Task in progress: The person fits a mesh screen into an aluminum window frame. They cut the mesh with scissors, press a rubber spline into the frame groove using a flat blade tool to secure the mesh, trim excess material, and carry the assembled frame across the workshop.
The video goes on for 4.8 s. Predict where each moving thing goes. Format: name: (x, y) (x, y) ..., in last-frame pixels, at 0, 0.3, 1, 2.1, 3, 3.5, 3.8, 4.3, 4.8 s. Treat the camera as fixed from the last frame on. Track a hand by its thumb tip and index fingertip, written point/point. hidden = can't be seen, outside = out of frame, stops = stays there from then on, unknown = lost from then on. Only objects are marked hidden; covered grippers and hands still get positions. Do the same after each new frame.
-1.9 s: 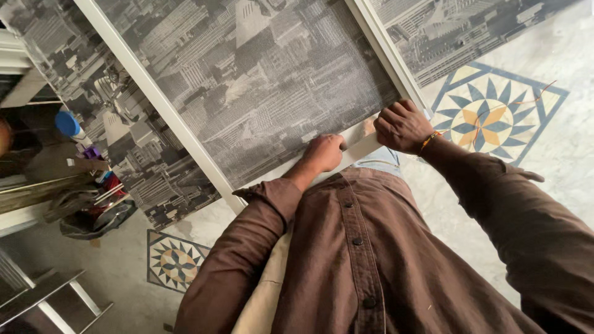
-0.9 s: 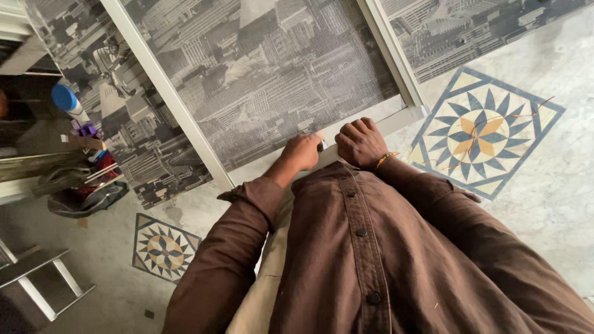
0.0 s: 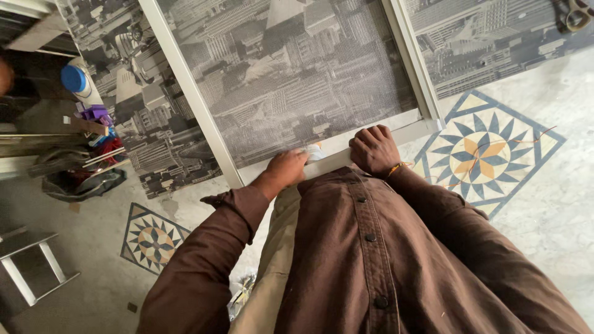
metal try square: hidden hidden hidden hidden outside outside outside (459, 156) (430, 119)
left hand: (300, 166)/(303, 161) (292, 168)/(295, 166) (270, 175)/(272, 172) (252, 177)/(254, 176) (265, 191)/(263, 166) (390, 200)/(359, 185) (410, 204)/(381, 198) (460, 166)/(441, 154) (413, 130)/(409, 132)
right hand: (353, 150)/(353, 143) (353, 151)/(352, 143) (353, 149)/(354, 141) (354, 146)/(355, 140) (446, 84)/(448, 73) outside outside (476, 97)/(473, 104) (444, 85)/(434, 85)

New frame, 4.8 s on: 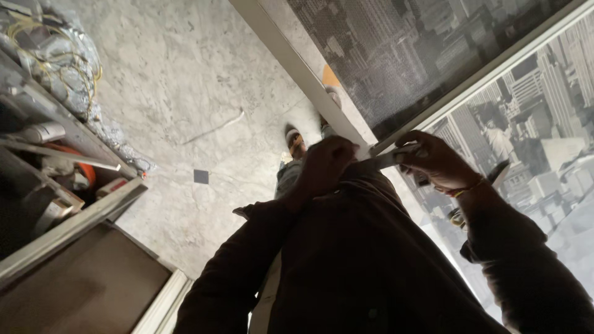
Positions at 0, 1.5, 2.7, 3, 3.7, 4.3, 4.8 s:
metal try square: (382, 161) (387, 96) (387, 131) (395, 133) (391, 127) (356, 120) (366, 114)
left hand: (353, 148)/(348, 145) (333, 108)/(314, 107) (340, 119)/(341, 120) (341, 118)/(340, 117) (347, 117)/(348, 117) (351, 118)/(351, 117) (351, 118)/(353, 118)
right hand: (401, 158)/(397, 149) (384, 110)/(389, 102) (403, 130)/(407, 125) (410, 137)/(411, 130) (407, 126)/(410, 120) (364, 124)/(362, 115) (378, 110)/(377, 104)

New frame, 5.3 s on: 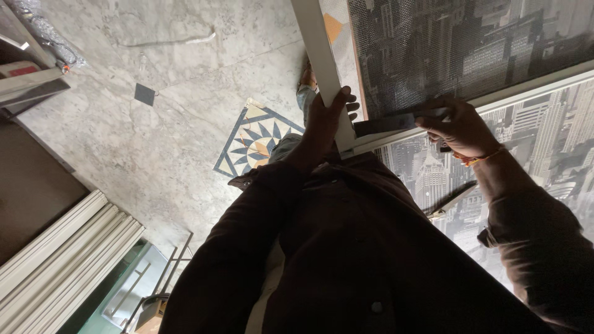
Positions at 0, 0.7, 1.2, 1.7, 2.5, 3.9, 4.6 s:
metal try square: (397, 122) (387, 147) (391, 114) (404, 114) (357, 125) (373, 52) (374, 88)
left hand: (346, 90)/(347, 92) (345, 86)/(346, 89) (345, 86)/(347, 88) (348, 88)/(350, 90) (345, 96)/(347, 92) (328, 35)/(320, 34) (329, 36)/(317, 32)
right hand: (420, 125)/(421, 117) (395, 156)/(403, 154) (408, 114)/(413, 109) (420, 111)/(422, 109) (357, 114)/(361, 109) (396, 49)/(396, 51) (384, 99)/(385, 96)

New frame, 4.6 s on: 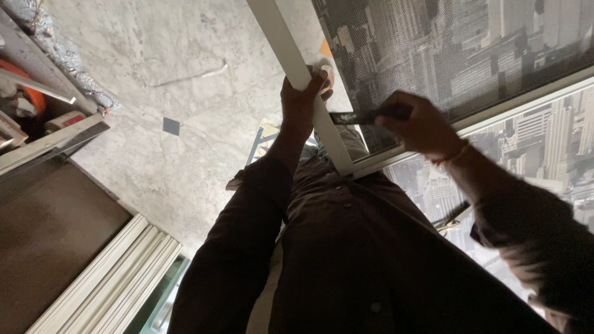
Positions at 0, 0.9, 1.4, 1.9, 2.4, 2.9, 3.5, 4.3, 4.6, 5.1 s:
metal try square: (367, 116) (347, 41) (342, 49) (354, 66) (362, 90) (377, 66) outside outside (333, 20) (340, 38)
left hand: (322, 73)/(313, 69) (295, 27)/(290, 20) (296, 28)/(289, 22) (296, 26)/(289, 19) (297, 24)/(293, 22) (281, 7)/(278, 1) outside outside outside outside
right hand: (377, 126)/(378, 122) (371, 33)/(375, 31) (352, 51)/(355, 52) (371, 63)/(371, 65) (378, 89)/(378, 91) (398, 66)/(398, 70) outside outside (356, 14)/(360, 17) (355, 38)/(359, 42)

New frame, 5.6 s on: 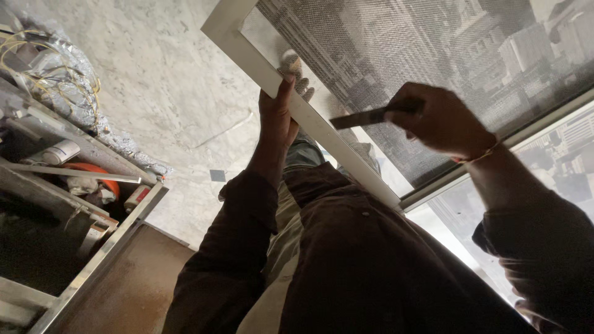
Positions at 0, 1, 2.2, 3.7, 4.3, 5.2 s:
metal try square: (371, 116) (297, 23) (314, 53) (385, 73) (478, 91) (478, 91)
large brass-handled scissors: (505, 234) (505, 234) (505, 234) (505, 234) (505, 234) (523, 249)
left hand: (287, 79)/(285, 68) (264, 45)/(265, 32) (253, 36)/(262, 27) (214, 34)/(231, 24) (242, 109)/(250, 104) (252, 167)/(248, 160)
right hand: (388, 118)/(392, 118) (319, 9)/(328, 17) (334, 60)/(342, 56) (410, 80)/(427, 67) (539, 230)/(541, 224) (494, 223)/(485, 222)

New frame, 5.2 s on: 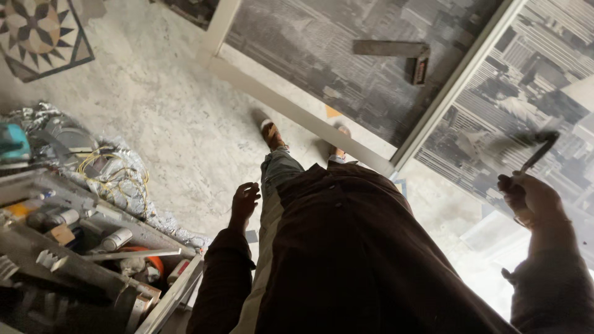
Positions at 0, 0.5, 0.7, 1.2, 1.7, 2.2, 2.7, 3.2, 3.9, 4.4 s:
metal try square: (399, 50) (399, 50) (399, 50) (399, 50) (399, 50) (399, 50) (399, 50) (399, 50) (399, 50) (373, 48)
large brass-handled scissors: (526, 167) (311, 84) (268, 74) (248, 58) (248, 58) (260, 48) (413, 58) (455, 26) (447, 38) (443, 36)
left hand: (259, 181)/(256, 181) (207, 181)/(209, 182) (182, 190)/(187, 190) (198, 193)/(202, 194) (196, 188)/(201, 188) (194, 186)/(200, 186) (197, 174)/(200, 177) (198, 140)/(198, 140) (206, 29)/(203, 21) (262, 10)/outside
right hand: (510, 173)/(502, 177) (322, 111)/(326, 80) (289, 103)/(286, 69) (271, 88)/(264, 54) (269, 82)/(263, 55) (276, 65)/(274, 48) (404, 79)/(418, 68) (455, 48)/(453, 52) (445, 77)/(449, 78) (392, 77)/(403, 71)

